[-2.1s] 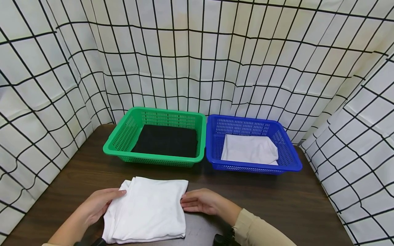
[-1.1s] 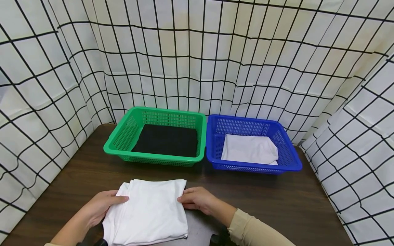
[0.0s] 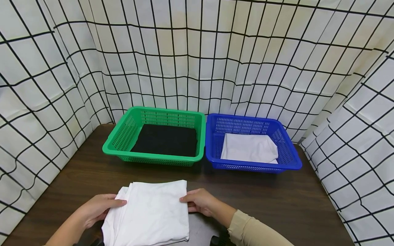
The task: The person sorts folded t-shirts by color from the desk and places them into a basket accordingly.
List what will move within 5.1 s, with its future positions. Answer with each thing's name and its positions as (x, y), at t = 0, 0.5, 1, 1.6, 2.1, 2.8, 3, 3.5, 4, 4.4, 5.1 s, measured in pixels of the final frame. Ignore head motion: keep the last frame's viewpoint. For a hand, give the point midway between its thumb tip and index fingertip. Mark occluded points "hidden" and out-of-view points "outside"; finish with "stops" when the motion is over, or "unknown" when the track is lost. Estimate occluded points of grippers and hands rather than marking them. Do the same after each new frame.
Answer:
folded white t-shirt: (149, 215) (150, 214) (155, 211) (160, 208) (162, 207) (166, 201) (168, 199) (169, 196) (175, 191) (179, 189) (186, 179)
left hand: (120, 201) (121, 202) (125, 200) (129, 197) (131, 196) (136, 189) (136, 187) (138, 184) (143, 178) (147, 175) (156, 165)
right hand: (171, 198) (172, 197) (177, 194) (182, 191) (186, 189) (192, 186) (193, 185) (196, 182) (200, 178) (204, 175) (211, 169)

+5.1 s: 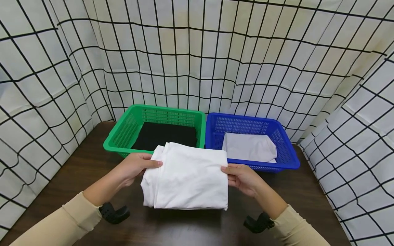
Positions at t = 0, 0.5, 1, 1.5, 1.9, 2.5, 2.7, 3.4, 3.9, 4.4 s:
folded white t-shirt: (187, 176) (192, 171) (202, 160) (208, 151) (211, 144) (219, 135) (222, 132) (229, 123) (232, 123) (235, 123)
left hand: (156, 163) (162, 156) (171, 146) (178, 137) (182, 129) (190, 120) (192, 118) (201, 109) (204, 111) (206, 112)
right hand: (211, 167) (216, 161) (224, 152) (229, 144) (232, 138) (240, 129) (242, 127) (249, 120) (251, 119) (252, 119)

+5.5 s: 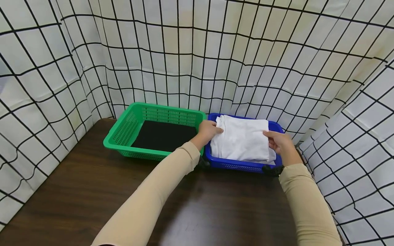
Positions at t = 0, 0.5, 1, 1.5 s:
left hand: (213, 128) (213, 135) (213, 138) unknown

